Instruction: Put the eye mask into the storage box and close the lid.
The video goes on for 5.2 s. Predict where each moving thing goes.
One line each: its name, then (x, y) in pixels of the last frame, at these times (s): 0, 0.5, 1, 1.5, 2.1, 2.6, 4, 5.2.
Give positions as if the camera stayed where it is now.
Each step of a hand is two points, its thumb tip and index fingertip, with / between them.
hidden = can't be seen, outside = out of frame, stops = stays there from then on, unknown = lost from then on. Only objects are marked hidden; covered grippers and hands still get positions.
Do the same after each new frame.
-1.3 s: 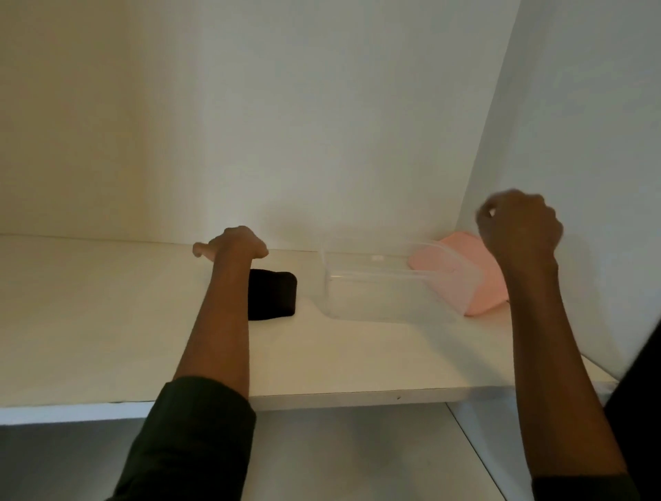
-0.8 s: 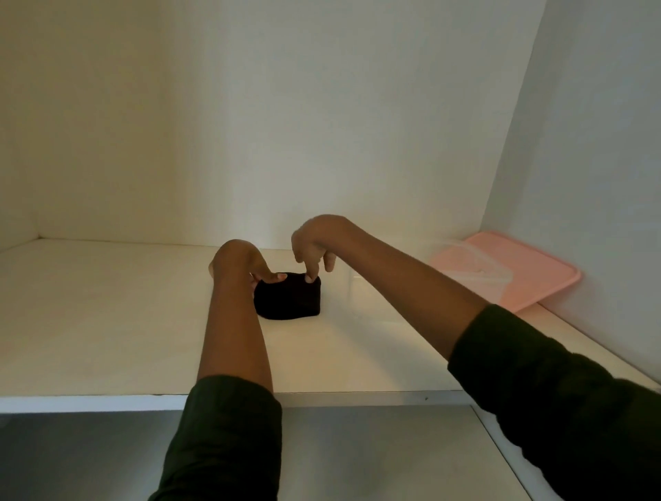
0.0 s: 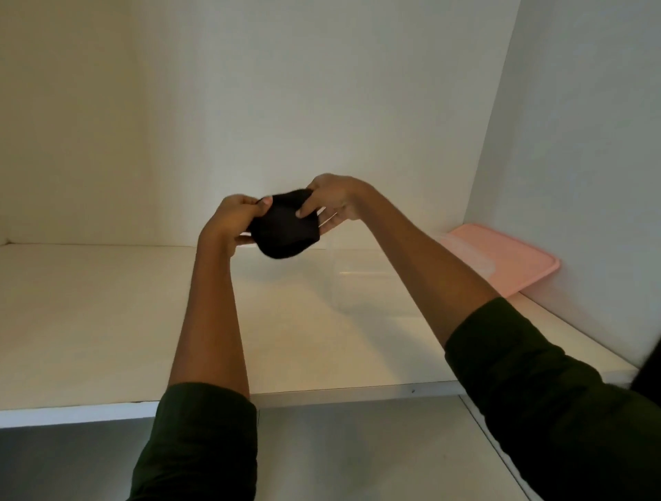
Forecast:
black eye mask: (285, 224) (384, 214) (399, 268) (400, 282) stops
pink box lid: (490, 260) (490, 260) (490, 260) (490, 260) (490, 260) (487, 260) (405, 224) (401, 250)
left hand: (273, 200)/(268, 209) (365, 209)/(358, 193) (378, 259)/(381, 257) (377, 282)/(378, 273) (360, 207)/(354, 213) (351, 217)/(347, 220) (323, 202)/(326, 217) (331, 224)/(322, 231)
right hand: (301, 220)/(300, 210) (398, 213)/(399, 190) (419, 266)/(410, 255) (416, 272)/(416, 265) (518, 223)/(528, 231) (515, 269)/(519, 294) (467, 222)/(460, 222) (440, 226)/(444, 230)

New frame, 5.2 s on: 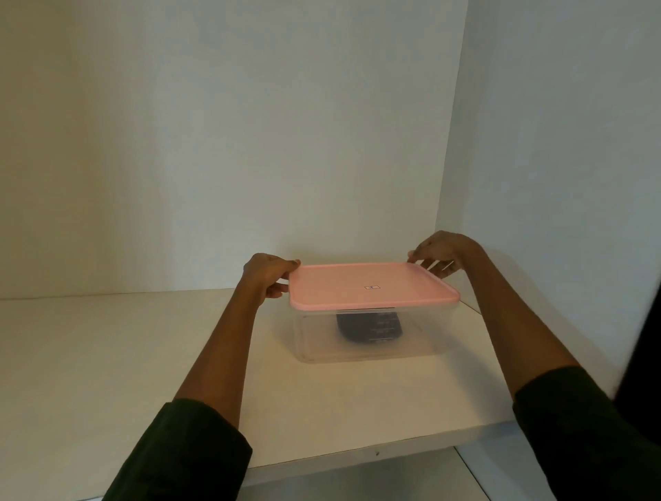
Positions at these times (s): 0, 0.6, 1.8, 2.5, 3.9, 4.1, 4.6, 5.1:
clear plastic storage box: (372, 323) (372, 323) (372, 323) (371, 327) (386, 303) (424, 299) (441, 294) (438, 294)
pink box lid: (371, 285) (370, 286) (371, 286) (369, 288) (385, 268) (424, 264) (438, 264) (437, 263)
left hand: (298, 263)/(290, 269) (299, 267)/(290, 270) (306, 258)/(287, 301) (315, 288)/(293, 318) (406, 299)/(364, 280) (431, 315)/(399, 273) (428, 298)/(402, 265) (421, 285)/(398, 272)
right hand: (409, 258)/(413, 261) (409, 267)/(412, 267) (432, 255)/(445, 287) (443, 274)/(449, 297) (434, 275)/(436, 279) (470, 275)/(472, 279) (483, 271)/(482, 276) (478, 260)/(483, 263)

